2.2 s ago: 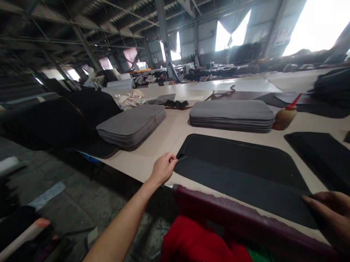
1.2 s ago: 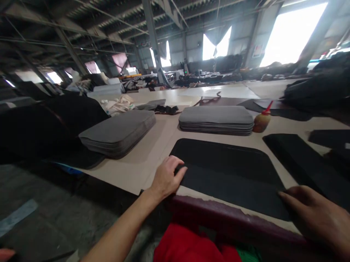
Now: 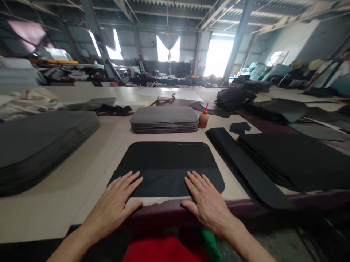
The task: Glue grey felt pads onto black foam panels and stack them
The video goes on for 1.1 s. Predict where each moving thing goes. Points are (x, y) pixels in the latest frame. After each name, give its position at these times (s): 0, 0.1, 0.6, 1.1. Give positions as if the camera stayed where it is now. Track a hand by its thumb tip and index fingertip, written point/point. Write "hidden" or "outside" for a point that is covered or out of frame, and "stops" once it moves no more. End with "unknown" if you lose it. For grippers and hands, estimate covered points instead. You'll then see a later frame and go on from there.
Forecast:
right hand: (183, 202)/(185, 179) (183, 203)/(187, 179) (191, 204)/(201, 177) (197, 208)/(202, 181)

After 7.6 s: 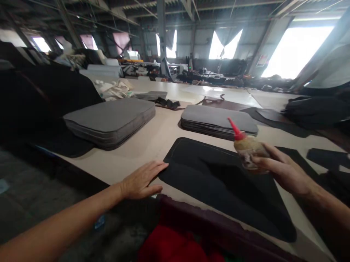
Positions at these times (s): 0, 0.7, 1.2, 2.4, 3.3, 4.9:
glue bottle with red nozzle: (250, 153) (210, 174) (195, 174) (180, 169) (190, 170) (333, 237)
left hand: (162, 186)/(169, 166) (160, 170)/(167, 165) (161, 169)/(168, 166) stops
right hand: (253, 156)/(249, 144) (215, 174)/(215, 165) (197, 172)/(197, 166) (182, 161)/(182, 160) (193, 160)/(192, 161) (337, 220)/(326, 219)

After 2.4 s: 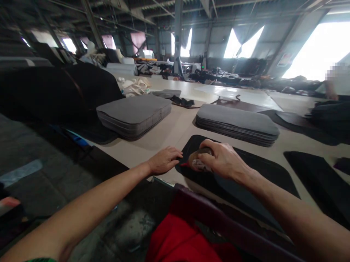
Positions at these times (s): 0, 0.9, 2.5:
glue bottle with red nozzle: (200, 161) (210, 163) outside
right hand: (203, 154)/(201, 153) (213, 154)/(212, 155) outside

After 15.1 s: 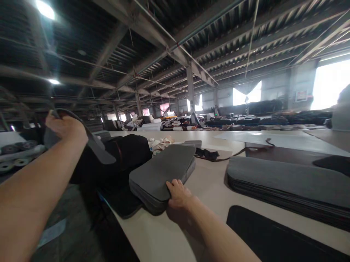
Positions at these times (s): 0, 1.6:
right hand: (171, 201)/(166, 186) outside

